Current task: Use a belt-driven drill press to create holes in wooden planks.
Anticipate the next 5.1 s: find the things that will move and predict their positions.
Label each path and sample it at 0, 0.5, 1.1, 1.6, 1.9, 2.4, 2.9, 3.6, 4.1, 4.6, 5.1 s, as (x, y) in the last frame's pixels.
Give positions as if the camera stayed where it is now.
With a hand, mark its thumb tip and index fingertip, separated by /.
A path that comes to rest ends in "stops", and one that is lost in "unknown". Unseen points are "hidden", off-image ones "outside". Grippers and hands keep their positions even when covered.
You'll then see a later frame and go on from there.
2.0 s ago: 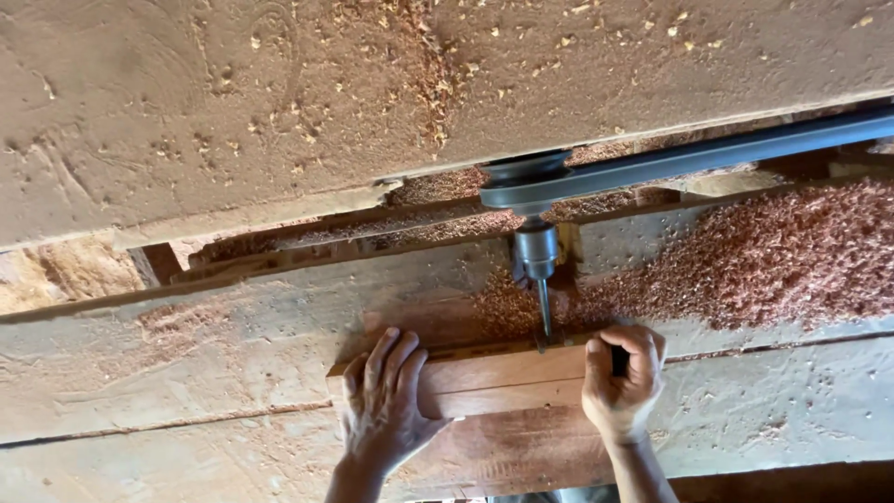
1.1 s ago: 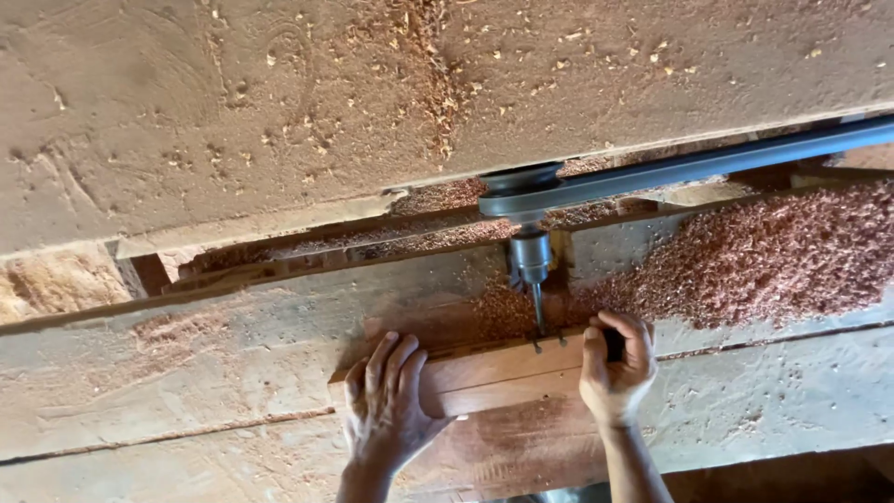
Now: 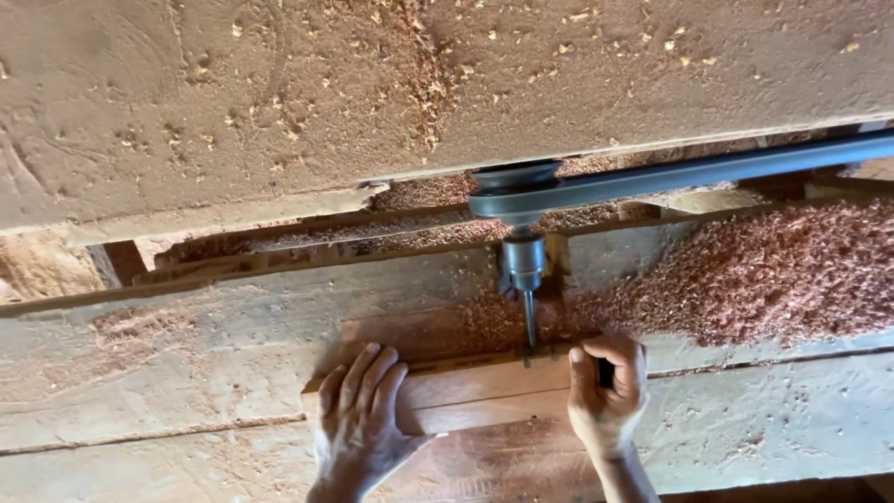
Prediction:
wooden plank with slots in its edge: (468, 394) (463, 390) (455, 408) (457, 403) (455, 405) (455, 404) (455, 405) (455, 401) (457, 399) (462, 395) (464, 392)
left hand: (437, 431)/(399, 365) (432, 425)/(395, 359) (423, 443)/(386, 378) (425, 436)/(388, 370) (425, 441)/(390, 370) (419, 445)/(393, 373) (419, 444)/(392, 373) (417, 444)/(391, 375) (418, 439)/(391, 373) (421, 429)/(394, 366) (423, 422)/(396, 361)
right hand: (578, 346)/(582, 350) (573, 340)/(580, 342) (571, 374)/(576, 372) (569, 365)/(575, 364) (568, 362)/(572, 362) (571, 361)/(572, 361) (572, 360)/(574, 359) (571, 359)/(573, 360) (582, 360)/(581, 356) (590, 352)/(586, 349) (585, 351)/(579, 351)

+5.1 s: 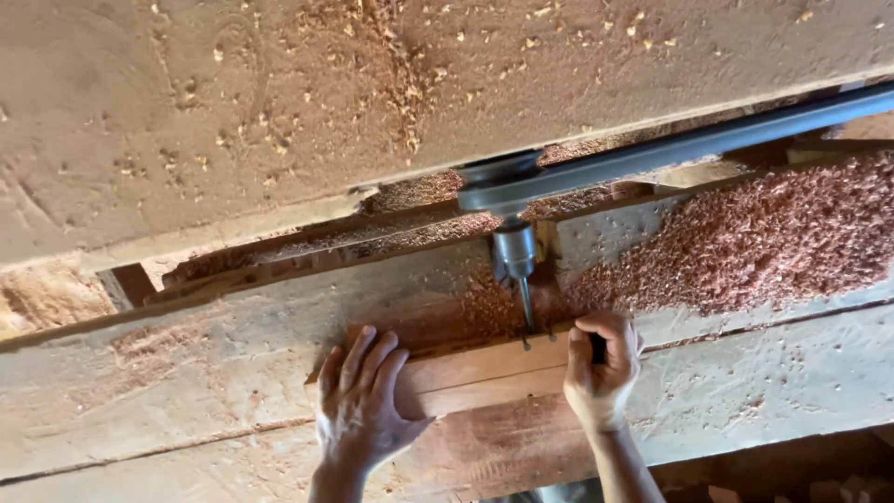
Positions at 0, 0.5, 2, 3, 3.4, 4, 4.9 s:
wooden plank with slots in its edge: (469, 377) (460, 385) (460, 378) (478, 374) (484, 378) (467, 380) (514, 482)
left hand: (433, 410)/(402, 354) (419, 419)/(392, 358) (414, 395)/(387, 358) (458, 399)/(409, 349) (469, 407)/(418, 357) (442, 408)/(399, 363) (485, 490)/(472, 490)
right hand: (582, 328)/(577, 328) (571, 337)/(564, 344) (578, 330)/(572, 333) (591, 327)/(589, 323) (603, 331)/(594, 325) (582, 330)/(580, 333) (637, 467)/(666, 426)

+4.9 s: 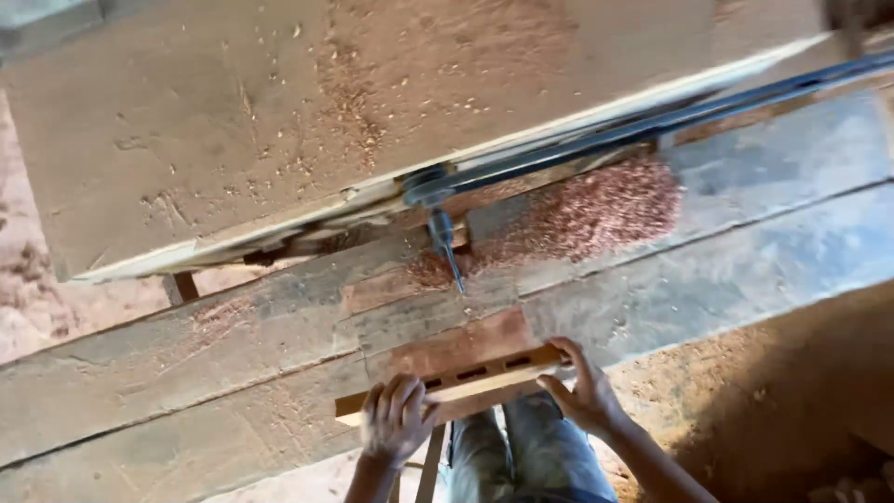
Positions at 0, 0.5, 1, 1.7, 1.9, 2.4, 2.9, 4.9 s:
wooden plank with slots in its edge: (454, 387) (551, 472) outside outside outside outside outside hidden
left hand: (435, 398)/(421, 384) (514, 473)/(511, 459) outside outside outside outside outside unknown
right hand: (544, 375)/(556, 338) outside/(721, 487) outside outside outside outside outside outside

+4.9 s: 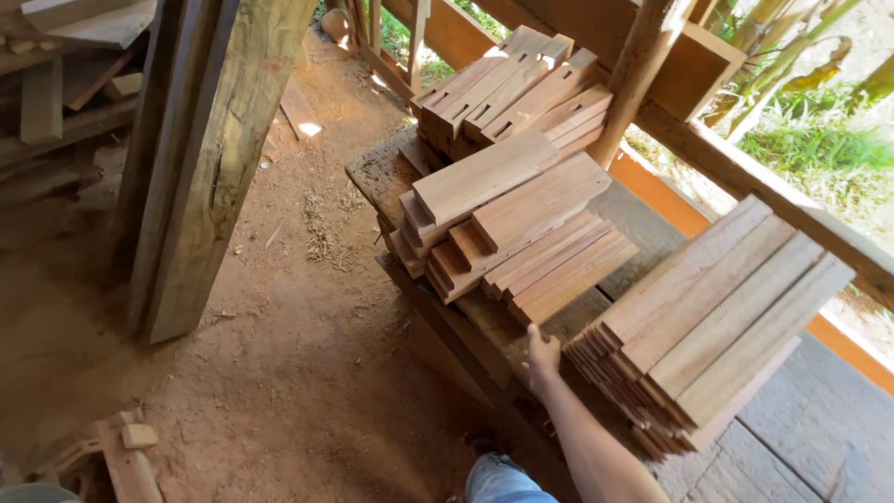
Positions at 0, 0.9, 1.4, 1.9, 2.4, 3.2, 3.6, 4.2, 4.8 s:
plain wooden plank: (576, 278) (509, 373) outside outside outside outside outside outside outside
right hand: (531, 324)/(550, 333) (475, 430)/(475, 429) outside outside outside outside outside outside outside

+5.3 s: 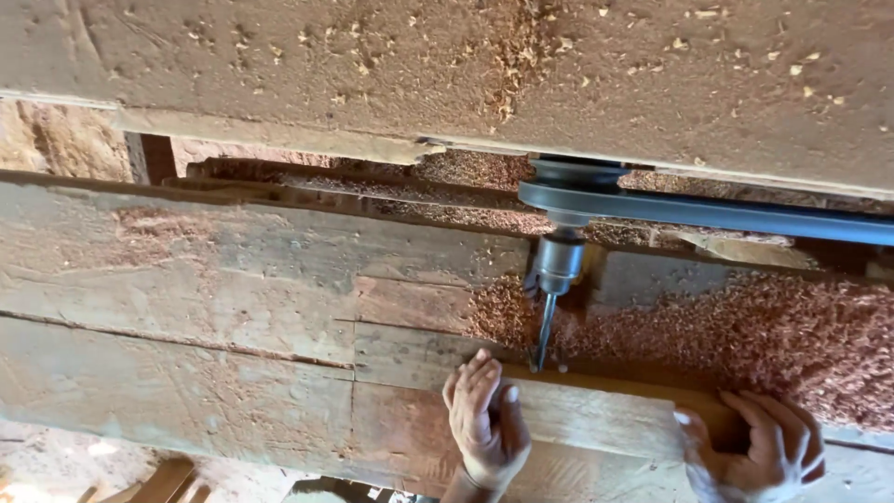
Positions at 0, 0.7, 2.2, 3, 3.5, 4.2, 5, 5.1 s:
left hand: (508, 388)/(498, 368) (509, 369)/(493, 360) (499, 360)/(497, 355) (497, 387)/(493, 381) (498, 378)/(494, 370) (495, 368)/(487, 361) (494, 360)/(484, 355) (494, 359)/(485, 355)
right hand: (689, 413)/(730, 413) (695, 398)/(731, 402) (698, 377)/(729, 384) (692, 414)/(727, 417) (688, 407)/(723, 410) (686, 395)/(719, 403) stops

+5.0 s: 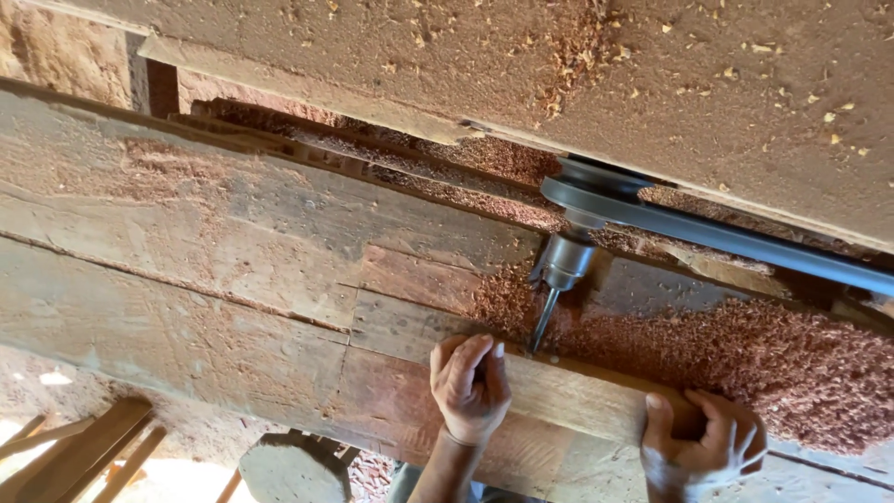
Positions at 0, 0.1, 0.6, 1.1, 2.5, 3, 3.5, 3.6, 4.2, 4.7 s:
left hand: (497, 341)/(490, 335) (496, 340)/(492, 335) (499, 334)/(495, 328) (498, 332)/(498, 330) (505, 345)/(508, 339) (501, 363)/(499, 357) (508, 353)/(509, 347) stops

